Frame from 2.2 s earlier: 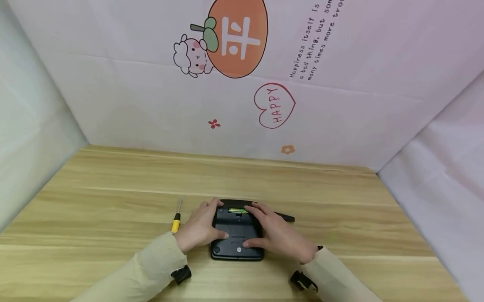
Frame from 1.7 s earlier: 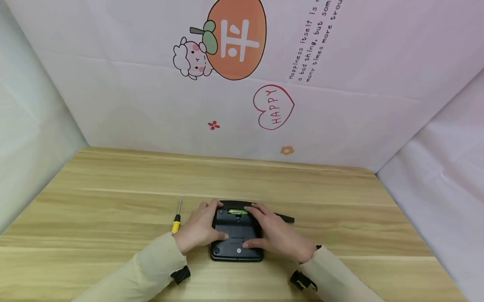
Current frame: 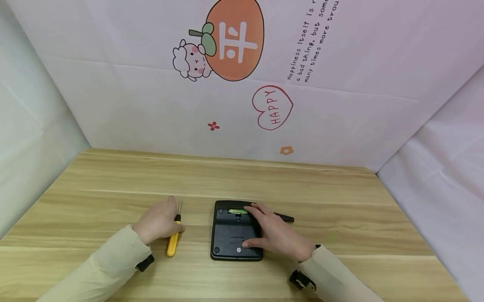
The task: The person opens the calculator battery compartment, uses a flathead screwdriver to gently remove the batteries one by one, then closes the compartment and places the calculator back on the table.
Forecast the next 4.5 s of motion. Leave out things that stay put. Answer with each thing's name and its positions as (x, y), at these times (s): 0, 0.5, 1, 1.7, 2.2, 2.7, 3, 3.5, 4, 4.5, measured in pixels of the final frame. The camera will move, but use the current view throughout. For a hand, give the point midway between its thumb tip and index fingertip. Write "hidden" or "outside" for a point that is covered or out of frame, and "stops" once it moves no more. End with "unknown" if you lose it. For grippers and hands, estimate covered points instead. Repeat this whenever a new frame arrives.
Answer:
yellow-handled screwdriver: (175, 228) (176, 227) (177, 223) (185, 213) (190, 213) (197, 212) (200, 211) (204, 206) (218, 206) (224, 208)
left hand: (184, 222) (183, 226) (183, 221) (193, 215) (200, 215) (208, 213) (211, 212) (213, 211) (214, 209) (221, 203)

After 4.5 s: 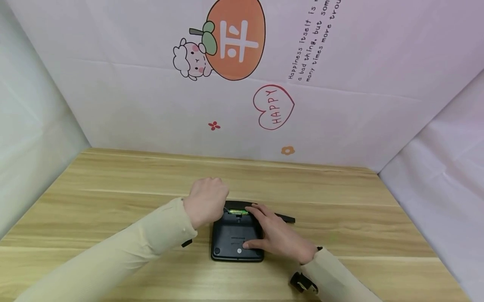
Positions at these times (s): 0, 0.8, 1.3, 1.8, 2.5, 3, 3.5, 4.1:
yellow-handled screwdriver: (225, 210) (203, 206) (199, 209) (200, 211) (196, 210) (192, 213) (188, 217) (185, 222)
left hand: (222, 204) (215, 210) (213, 211) (213, 211) (207, 212) (203, 213) (197, 217) (192, 218)

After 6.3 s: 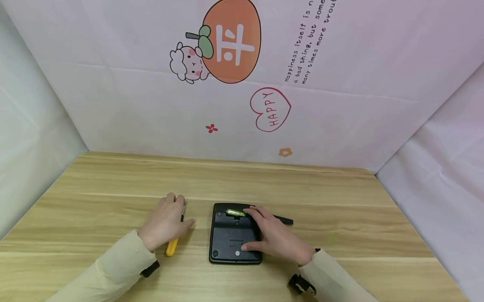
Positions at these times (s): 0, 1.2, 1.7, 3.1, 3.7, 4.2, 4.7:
left hand: (193, 216) (222, 221) (229, 222) (233, 227) stops

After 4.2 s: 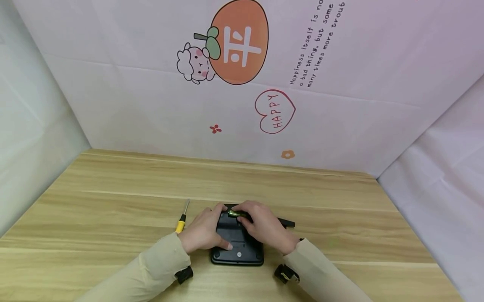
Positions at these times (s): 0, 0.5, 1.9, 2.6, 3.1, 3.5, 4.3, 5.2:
green battery: (237, 214) (238, 215) (248, 211) (260, 212) (268, 215) (275, 218) (281, 225) (286, 232)
right hand: (239, 215) (239, 215) (251, 213) (262, 215) (270, 217) (277, 220) (284, 227) (288, 233)

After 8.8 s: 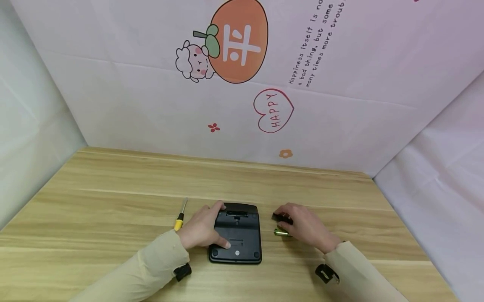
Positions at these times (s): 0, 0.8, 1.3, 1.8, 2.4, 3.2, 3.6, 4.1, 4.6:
black battery cover: (282, 218) (271, 208) (260, 206) (249, 208) (239, 212) (236, 213) stops
right hand: (281, 219) (270, 209) (259, 208) (248, 210) (238, 213) (236, 216) stops

